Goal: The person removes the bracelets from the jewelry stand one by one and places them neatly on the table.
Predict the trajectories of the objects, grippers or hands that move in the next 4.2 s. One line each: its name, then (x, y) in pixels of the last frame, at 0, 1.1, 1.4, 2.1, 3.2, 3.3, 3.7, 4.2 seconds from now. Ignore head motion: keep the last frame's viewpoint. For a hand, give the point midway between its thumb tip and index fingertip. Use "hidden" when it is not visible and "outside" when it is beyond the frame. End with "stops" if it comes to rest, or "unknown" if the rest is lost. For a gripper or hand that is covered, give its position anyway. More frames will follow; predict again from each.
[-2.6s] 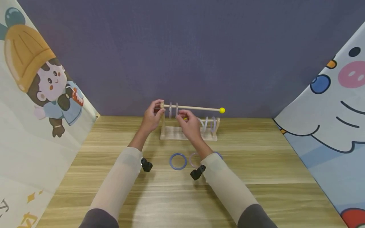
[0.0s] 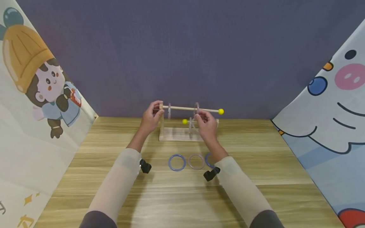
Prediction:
dusty pink translucent bracelet: (197, 110) (209, 108) (213, 108) (222, 108) (226, 121) (226, 122) (224, 132) (223, 144)
right hand: (198, 114) (210, 112) (214, 112) (222, 112) (228, 126) (228, 127) (226, 137) (225, 148)

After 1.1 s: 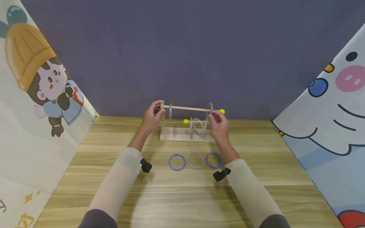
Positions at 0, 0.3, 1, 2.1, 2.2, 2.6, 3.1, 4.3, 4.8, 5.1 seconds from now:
dusty pink translucent bracelet: (211, 110) (215, 110) (224, 111) (229, 123) (228, 125) (225, 135) (224, 147) (229, 158) stops
right hand: (212, 114) (216, 115) (225, 115) (231, 128) (230, 130) (228, 140) (227, 151) (230, 165) stops

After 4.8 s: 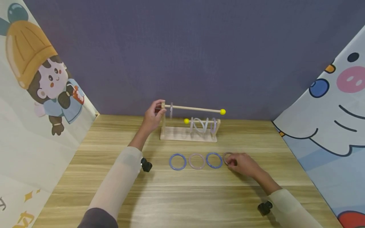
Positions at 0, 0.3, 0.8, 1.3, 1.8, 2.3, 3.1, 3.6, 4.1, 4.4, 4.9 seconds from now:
right hand: (230, 167) (230, 167) (227, 161) (223, 155) (215, 148) (207, 139) (190, 125) (180, 119) (174, 116) (172, 114) (171, 113)

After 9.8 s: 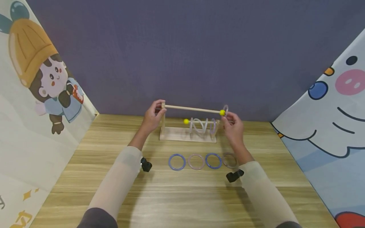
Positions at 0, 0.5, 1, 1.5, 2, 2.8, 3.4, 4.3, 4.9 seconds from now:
mauve translucent bracelet: (225, 112) (232, 119) (231, 129) (235, 139) (241, 147) (244, 157) (246, 159) stops
right hand: (226, 116) (233, 123) (233, 132) (237, 142) (242, 151) (244, 161) (244, 164) (243, 157) (233, 147)

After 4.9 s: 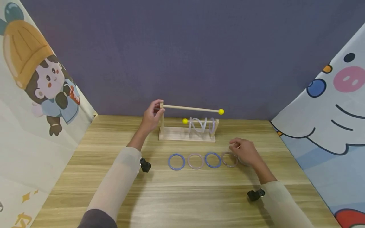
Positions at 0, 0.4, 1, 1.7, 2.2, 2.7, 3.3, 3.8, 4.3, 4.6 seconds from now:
pale lavender bracelet: (190, 125) (190, 125) (190, 125) (190, 125) (190, 125) (189, 125) (186, 123) (183, 126) (182, 129) (182, 135)
right hand: (232, 145) (221, 139) (206, 133) (194, 129) (191, 127) (190, 127) (187, 126) (184, 130) (184, 134) (183, 140)

